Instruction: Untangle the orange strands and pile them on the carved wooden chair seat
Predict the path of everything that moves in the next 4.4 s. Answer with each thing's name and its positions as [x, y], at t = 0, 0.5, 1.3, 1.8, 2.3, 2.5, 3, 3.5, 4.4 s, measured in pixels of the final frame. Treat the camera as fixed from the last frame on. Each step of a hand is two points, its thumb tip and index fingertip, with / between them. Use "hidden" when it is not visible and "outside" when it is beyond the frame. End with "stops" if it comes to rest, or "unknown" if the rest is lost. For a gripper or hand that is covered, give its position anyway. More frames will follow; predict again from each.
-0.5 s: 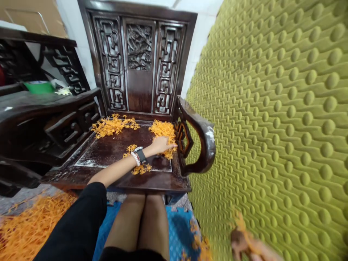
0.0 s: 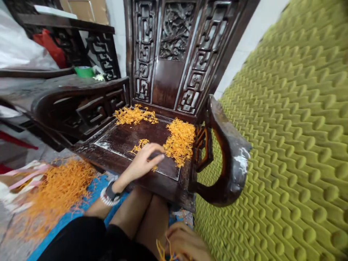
branched orange plastic strand: [141, 147] [141, 147] [137, 145] [114, 162] [98, 184] [100, 191] [91, 202] [75, 209] [93, 199]
left hand: [164, 159]/[167, 153] [101, 178]/[107, 179] [81, 166]/[86, 164] [109, 171]/[112, 165] [109, 194]/[105, 208] [110, 202]/[101, 219] [109, 210]/[100, 226] [92, 210]/[80, 235] unknown

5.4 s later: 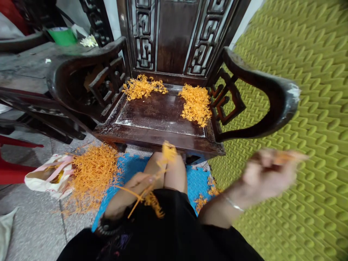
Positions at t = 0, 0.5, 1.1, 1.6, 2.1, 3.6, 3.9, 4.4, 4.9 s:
branched orange plastic strand: [152, 183] [155, 176] [160, 176] [144, 180] [162, 177] [155, 186] [158, 176] [154, 164] [138, 167]
left hand: [159, 175]/[148, 193] [149, 177]/[136, 193] [167, 184]/[175, 175] [140, 169]/[133, 187] [157, 172]/[145, 187] [154, 181]/[142, 202] [158, 166]/[153, 185] [154, 156]/[153, 172] [134, 147]/[131, 158]

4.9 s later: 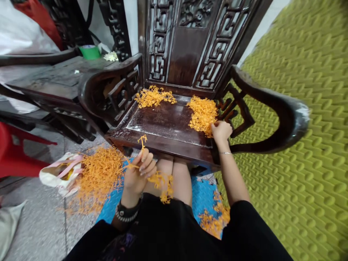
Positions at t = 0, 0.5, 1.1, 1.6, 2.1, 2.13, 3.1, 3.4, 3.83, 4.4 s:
branched orange plastic strand: [148, 171] [149, 165] [169, 178] [173, 195] [173, 175] [173, 175] [154, 188] [84, 216] [134, 167] [147, 159]
left hand: [145, 152]/[142, 162] [135, 150]/[133, 150] [155, 164]/[150, 180] [157, 175]/[149, 197] [156, 161]/[153, 172] [157, 161]/[153, 172] [155, 174]/[143, 193] [81, 194]/[87, 206] [121, 152]/[122, 169] [139, 147]/[137, 158]
right hand: [212, 122]/[213, 123] [182, 172]/[170, 150] [199, 158]/[189, 173] unknown

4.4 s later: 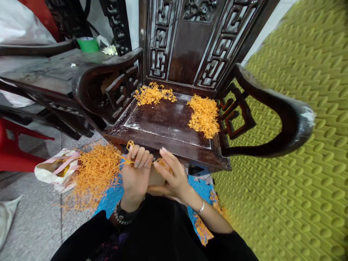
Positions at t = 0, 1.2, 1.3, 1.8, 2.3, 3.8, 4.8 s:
branched orange plastic strand: [142, 159] [107, 168] [104, 169] [144, 158] [155, 171] [147, 176] hidden
right hand: [150, 186]/[154, 164] [221, 153]/[213, 162] [220, 139]/[214, 140] [183, 163]/[182, 133] [178, 149]/[180, 164] [259, 158]/[245, 158] [149, 165]/[151, 162]

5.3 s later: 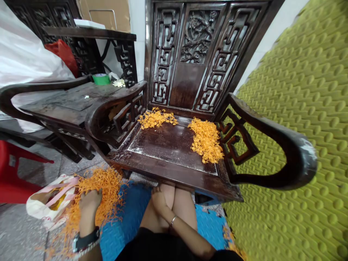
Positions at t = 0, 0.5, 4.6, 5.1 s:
tangled bunch of orange strands: [157, 118] [157, 118] [174, 129] [175, 132]
orange plastic flower sprig: hidden hidden [96, 197] [154, 197]
left hand: [104, 185]/[103, 193] [159, 133]/[156, 128] [76, 225]/[105, 191] [142, 204]/[145, 206]
right hand: [149, 194]/[151, 188] [159, 200]/[155, 197] [171, 151]/[171, 138] [232, 255]/[234, 254]

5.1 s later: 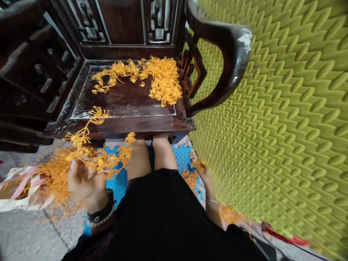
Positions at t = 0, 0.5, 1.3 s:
orange plastic flower sprig: [98, 149] [114, 151] [157, 156]
small orange strand cluster: [198, 165] [194, 156] hidden
left hand: [79, 159]/[88, 159] [96, 159]/[104, 158] [154, 161]/[159, 165]
right hand: [192, 164]/[196, 162] [194, 160]/[195, 156] [156, 142]/[151, 152]

